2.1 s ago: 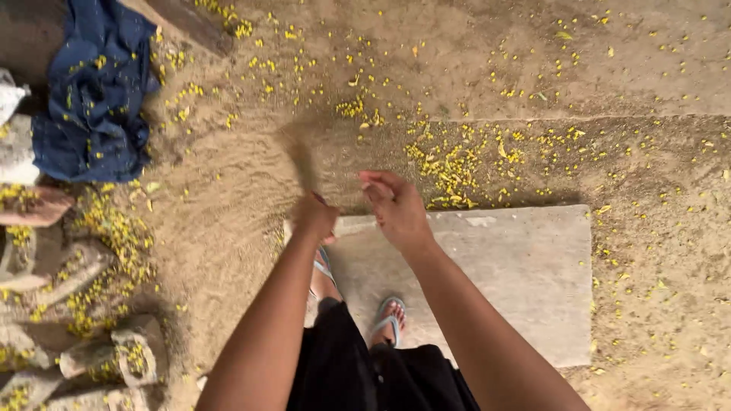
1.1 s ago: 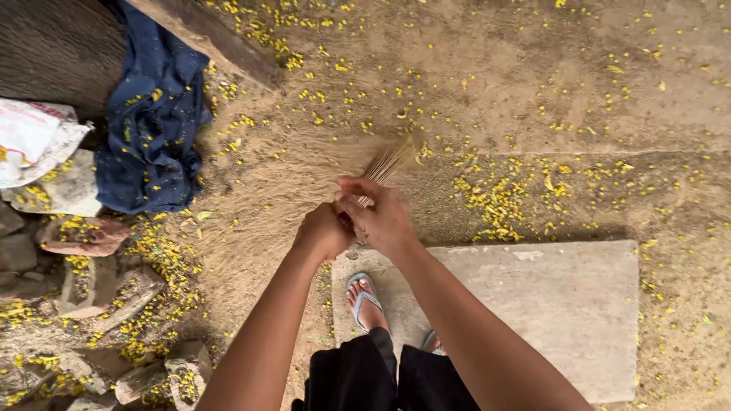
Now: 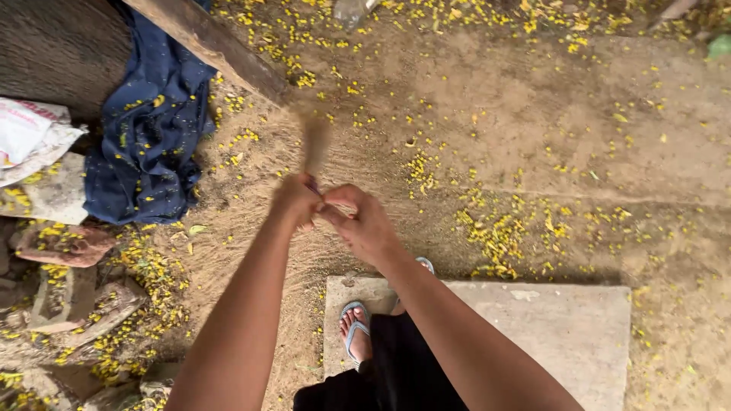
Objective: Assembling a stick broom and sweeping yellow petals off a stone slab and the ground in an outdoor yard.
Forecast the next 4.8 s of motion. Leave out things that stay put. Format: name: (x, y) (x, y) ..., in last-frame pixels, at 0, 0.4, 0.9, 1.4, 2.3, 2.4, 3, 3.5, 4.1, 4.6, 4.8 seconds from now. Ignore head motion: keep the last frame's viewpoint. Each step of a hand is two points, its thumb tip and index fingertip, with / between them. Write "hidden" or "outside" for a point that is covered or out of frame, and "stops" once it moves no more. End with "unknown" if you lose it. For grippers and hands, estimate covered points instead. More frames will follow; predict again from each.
stick broom: (312, 160) (363, 164) (368, 180) (333, 163) (388, 188) (377, 177) (394, 227) (376, 229) (386, 197) (423, 193) (346, 176)
left hand: (325, 199)/(318, 192) (344, 215)/(340, 203) (332, 239)/(342, 209) (334, 224)/(330, 207) (357, 241)/(362, 205) (359, 235)/(361, 205) (376, 222)/(358, 220) (396, 212)/(377, 204) (375, 212)/(357, 203) (371, 201)/(353, 189) (369, 200)/(355, 192)
right hand: (320, 212)/(324, 201) (345, 201)/(341, 188) (349, 203)/(352, 188) (340, 203)/(337, 190) (374, 195)/(400, 201) (365, 189)/(352, 197) (404, 240)/(396, 251) (383, 225)/(375, 239) (381, 218)/(382, 215) (405, 211)/(405, 205) (361, 197)/(356, 193)

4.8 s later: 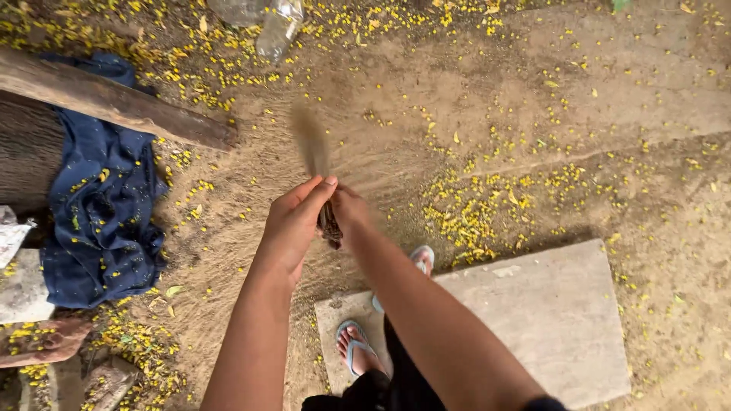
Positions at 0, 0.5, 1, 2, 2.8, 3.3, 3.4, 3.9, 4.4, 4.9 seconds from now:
stick broom: (318, 168) (367, 167) (379, 182) (324, 178) (371, 166) (370, 172) (359, 183) (397, 187) (380, 128) (353, 112)
left hand: (330, 181)/(322, 178) (333, 156)/(326, 155) (324, 136)/(317, 135) (322, 119)/(314, 123) (318, 124)/(313, 130) (326, 125)/(323, 128) (325, 125)/(324, 129) (354, 117)/(346, 120) (413, 141)/(402, 151) (381, 145)/(369, 143)
right hand: (335, 187)/(330, 184) (362, 193)/(373, 182) (362, 213)/(367, 207) (325, 202)/(326, 191) (371, 187)/(381, 176) (352, 205)/(373, 193) (364, 209)/(369, 198) (394, 215)/(392, 208) (415, 154)/(396, 160) (404, 111)/(391, 106)

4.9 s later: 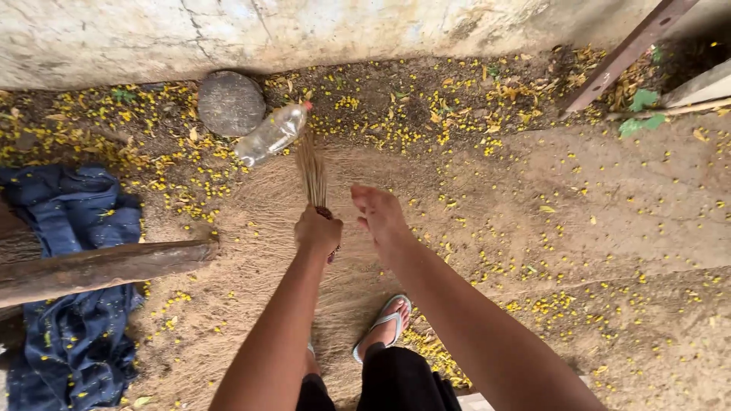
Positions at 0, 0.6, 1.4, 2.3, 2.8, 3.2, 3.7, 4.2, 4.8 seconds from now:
stick broom: (315, 188) (341, 181) (316, 170) (360, 172) (376, 176) (409, 198) (430, 218) (352, 213) (346, 239)
clear plastic bottle with red cap: (272, 134) (274, 129) (272, 168) stops
left hand: (340, 224)/(329, 220) (335, 227)/(327, 213) (322, 216)/(312, 196) (337, 216)/(341, 194) (346, 218)/(350, 184) (358, 241)/(367, 217) (385, 250)/(394, 227) (369, 230)/(349, 203) (358, 214)/(334, 190)
right hand: (362, 199)/(351, 190) (377, 179)/(370, 164) (362, 185)/(362, 171) (369, 200)/(365, 190) (380, 207)/(375, 200) (382, 213)/(377, 207) (406, 217)/(411, 212) (360, 234)/(352, 238) (353, 258)/(331, 267)

